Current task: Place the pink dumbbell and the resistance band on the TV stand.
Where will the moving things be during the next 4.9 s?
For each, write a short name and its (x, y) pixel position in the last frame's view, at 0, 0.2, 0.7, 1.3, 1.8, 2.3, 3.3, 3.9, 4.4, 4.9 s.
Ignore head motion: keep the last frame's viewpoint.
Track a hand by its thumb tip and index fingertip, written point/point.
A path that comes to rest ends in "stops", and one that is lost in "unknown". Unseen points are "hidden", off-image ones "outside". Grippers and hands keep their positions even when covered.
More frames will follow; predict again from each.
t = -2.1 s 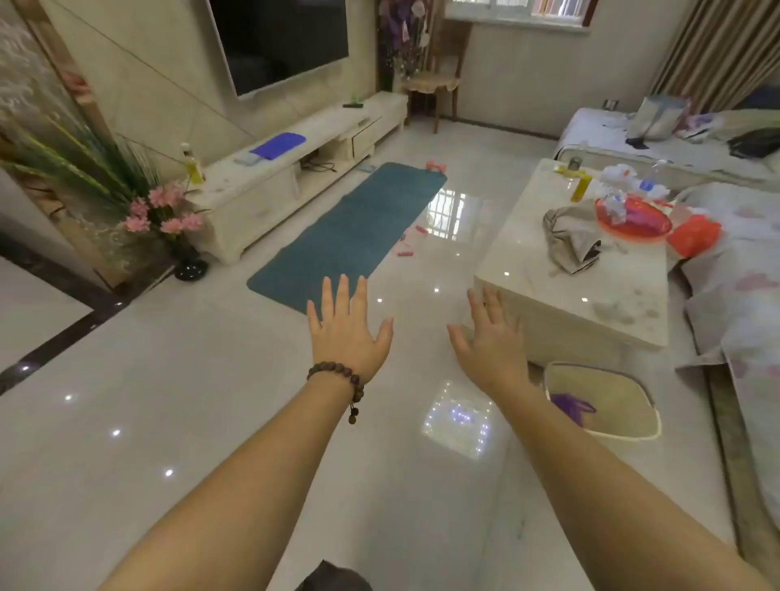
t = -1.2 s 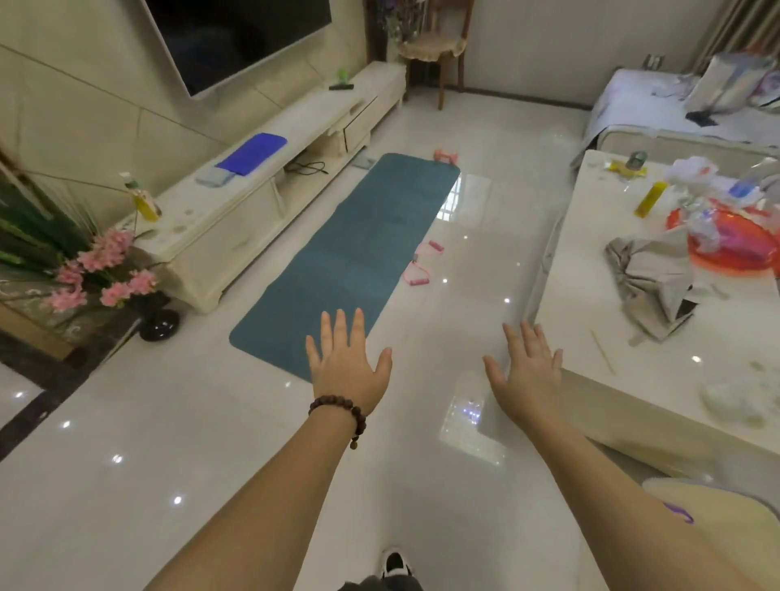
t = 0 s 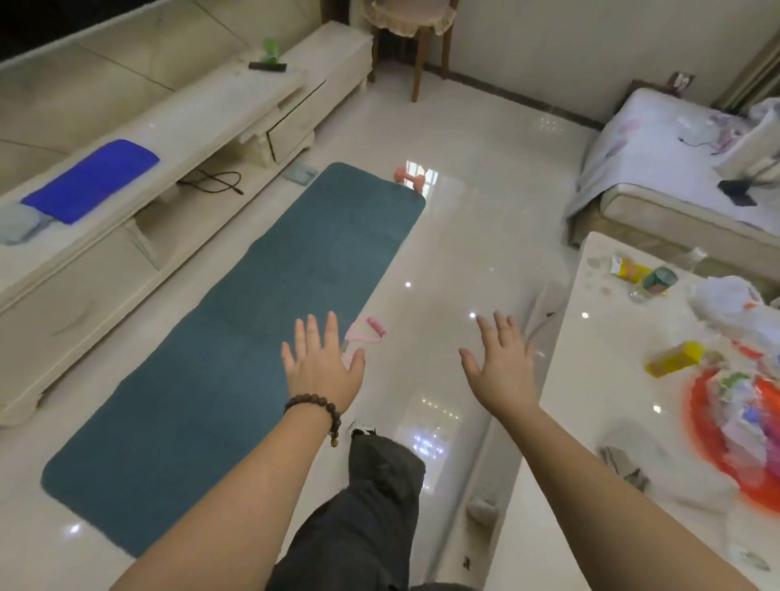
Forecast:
pink resistance band: (363, 333) (363, 333) (363, 333) (363, 333) (351, 352) (340, 356) (319, 341) (385, 182) (528, 124) (555, 90)
left hand: (357, 345)/(327, 310) (332, 289)/(300, 266) (301, 256)/(265, 250) (333, 324)/(309, 333) (351, 383)/(331, 389) (336, 383)/(316, 389) (311, 365)/(284, 375) (350, 220)/(313, 208) (456, 129)/(431, 106) (496, 87)/(478, 67)
right hand: (466, 347)/(483, 314) (421, 272)/(429, 247) (365, 223)/(363, 209) (367, 286)/(359, 279) (376, 329)/(376, 321) (348, 354)/(342, 350) (327, 345)/(321, 335) (388, 189)/(391, 181) (526, 130)/(530, 125) (551, 94)/(555, 90)

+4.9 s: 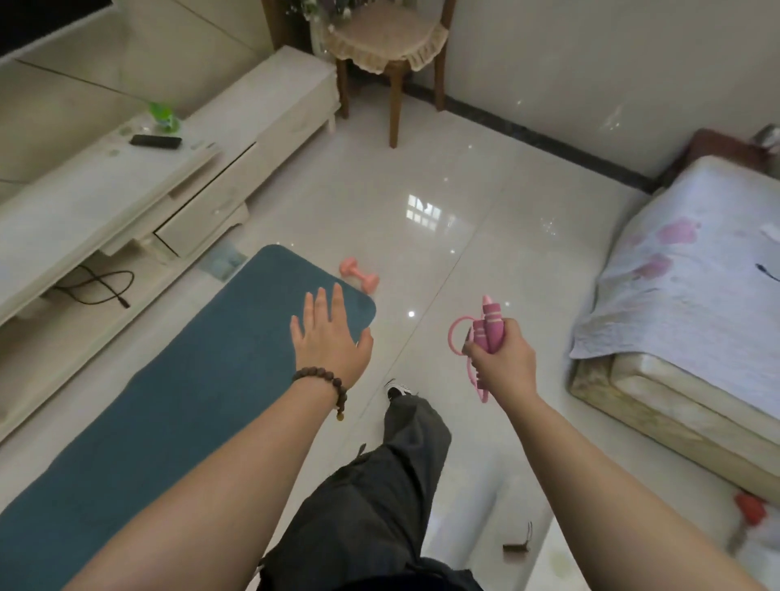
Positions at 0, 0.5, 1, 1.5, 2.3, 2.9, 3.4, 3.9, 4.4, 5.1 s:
pink resistance band: (481, 335) (462, 132) (405, 70) (380, 66) (365, 203) (371, 220) (370, 120) (386, 3) outside outside
pink dumbbell: (358, 275) (358, 275) (358, 275) (358, 275) (358, 275) (361, 269) (343, 176) (343, 70) (295, 50) (229, 33)
left hand: (363, 324)/(331, 282) (377, 185)/(342, 165) (350, 138)/(312, 131) (345, 130)/(312, 131) (361, 260)/(344, 266) (366, 270)/(364, 271) (351, 176)/(349, 178) (353, 74)/(351, 75) (306, 53)/(302, 54) (235, 32)/(233, 35)
right hand: (472, 344)/(483, 334) (456, 167)/(461, 156) (403, 100)/(403, 91) (385, 92)/(382, 83) (374, 216)/(373, 211) (378, 231)/(376, 226) (376, 140)/(372, 133) (387, 28)/(385, 23) (346, 1)/outside outside

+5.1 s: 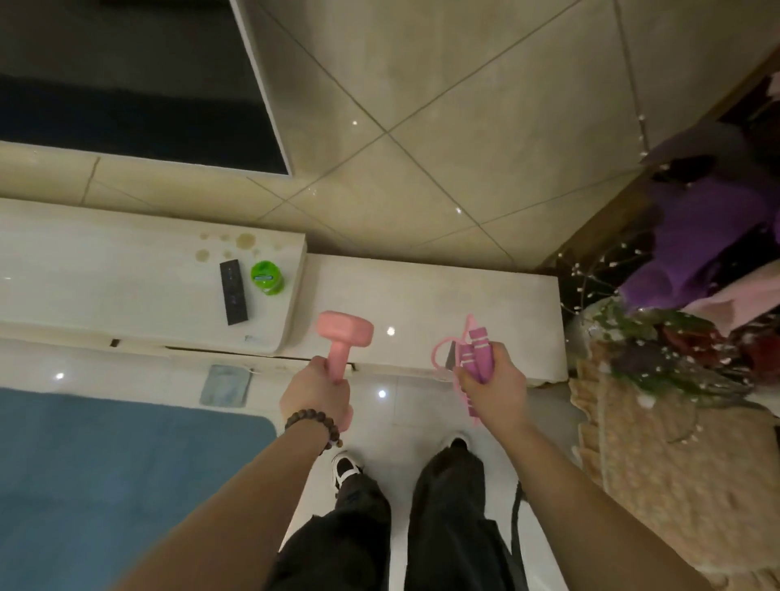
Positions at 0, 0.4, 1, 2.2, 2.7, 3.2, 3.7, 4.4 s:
pink resistance band: (469, 357) (519, 313) (520, 314) (534, 308) (535, 316) (537, 308) stops
pink dumbbell: (338, 361) (426, 319) (465, 325) (501, 303) (500, 302) (507, 295) stops
left hand: (334, 379)/(334, 374) (430, 327)/(424, 326) (464, 332)/(464, 333) (513, 334)/(506, 314) (509, 332)/(506, 317) (513, 323)/(512, 308) (515, 329)/(510, 305) (478, 320)/(463, 292)
right hand: (458, 366)/(470, 353) (510, 317)/(519, 310) (516, 337)/(519, 316) (541, 307)/(552, 291) (556, 310)/(555, 307) (527, 337)/(528, 316) (536, 333)/(530, 310) (529, 327)/(540, 298)

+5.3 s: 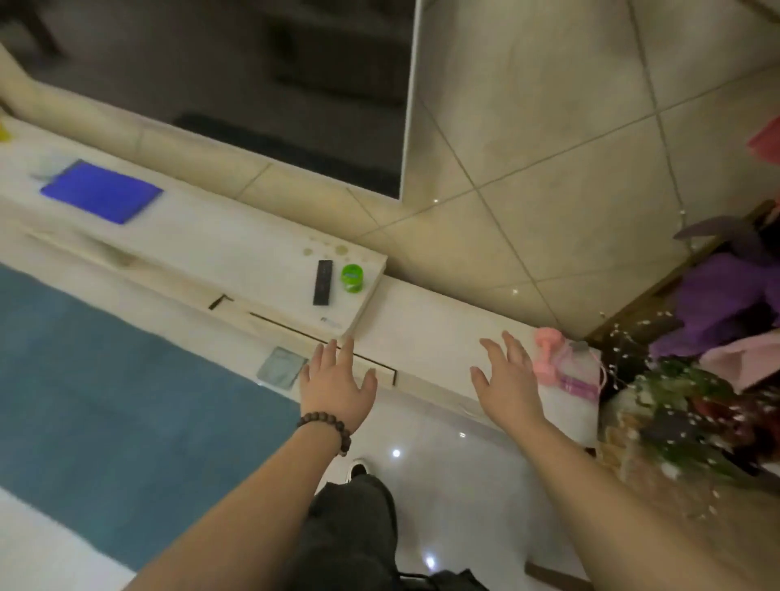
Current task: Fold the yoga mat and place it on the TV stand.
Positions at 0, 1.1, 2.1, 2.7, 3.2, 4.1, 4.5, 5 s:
teal and green yoga mat: (110, 408) (110, 408) (110, 408) (110, 408) (110, 408) (110, 408) (110, 408) (102, 382)
left hand: (370, 365)/(346, 332) outside outside outside outside outside outside outside/(9, 447)
right hand: (475, 365)/(483, 338) outside outside outside outside outside outside/(19, 455) outside/(27, 454)

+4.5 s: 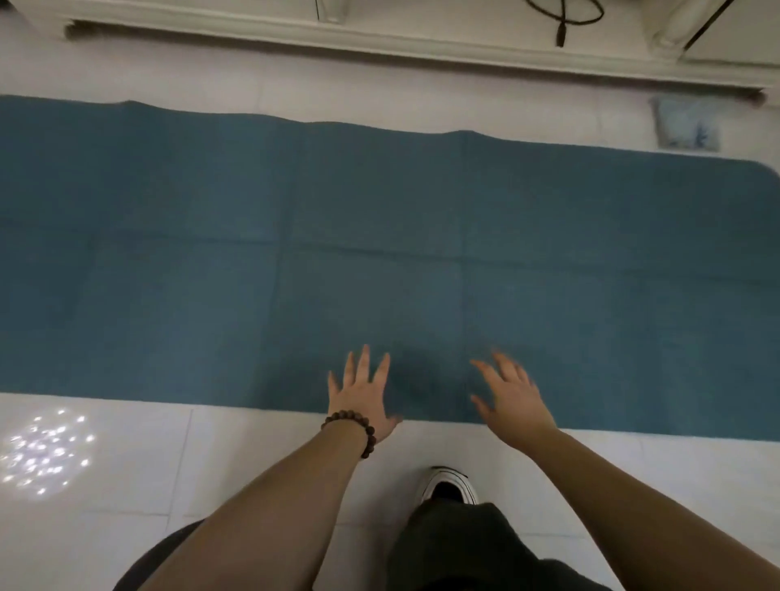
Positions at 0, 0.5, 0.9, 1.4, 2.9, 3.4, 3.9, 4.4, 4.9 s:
teal and green yoga mat: (375, 256) (376, 255) (377, 237) (372, 182) (395, 256) (392, 294) (363, 292) (390, 293) (408, 294)
left hand: (403, 411)/(384, 349) (363, 398)/(393, 365) (361, 305)/(373, 300) (382, 211)/(427, 157) (370, 311)/(389, 274) (397, 375)/(407, 331) (459, 383)/(475, 342) (470, 387)/(489, 348) (272, 339)/(310, 290)
right hand: (472, 391)/(475, 355) (431, 408)/(440, 360) (474, 323)/(450, 296) (507, 151)/(491, 127) (519, 358)/(490, 330) (497, 399)/(481, 383) (602, 368)/(578, 331) (572, 413)/(596, 379) (403, 367)/(384, 326)

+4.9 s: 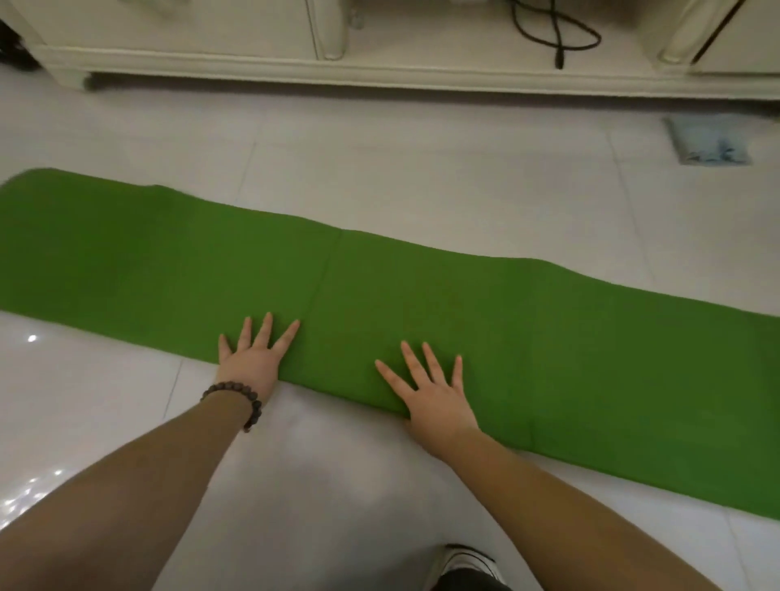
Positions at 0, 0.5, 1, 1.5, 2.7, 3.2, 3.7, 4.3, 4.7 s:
teal and green yoga mat: (414, 329) (398, 358) (398, 362) (404, 362) (419, 367) (407, 368) (397, 366) (305, 348) (203, 349)
left hand: (248, 371)/(295, 314) (231, 439)/(267, 373) (228, 434)/(271, 373) (434, 459)/(429, 380) (548, 472)/(553, 415) (546, 469)/(545, 410) (354, 402)/(325, 351) (118, 370)/(62, 364) (77, 365)/(31, 363)
right hand: (403, 406)/(379, 355) (439, 472)/(372, 403) (426, 433)/(357, 407) (435, 457)/(442, 398) (705, 439)/outside (689, 425)/(716, 402) (422, 397)/(425, 347) (191, 385)/(174, 341) (46, 368)/(14, 356)

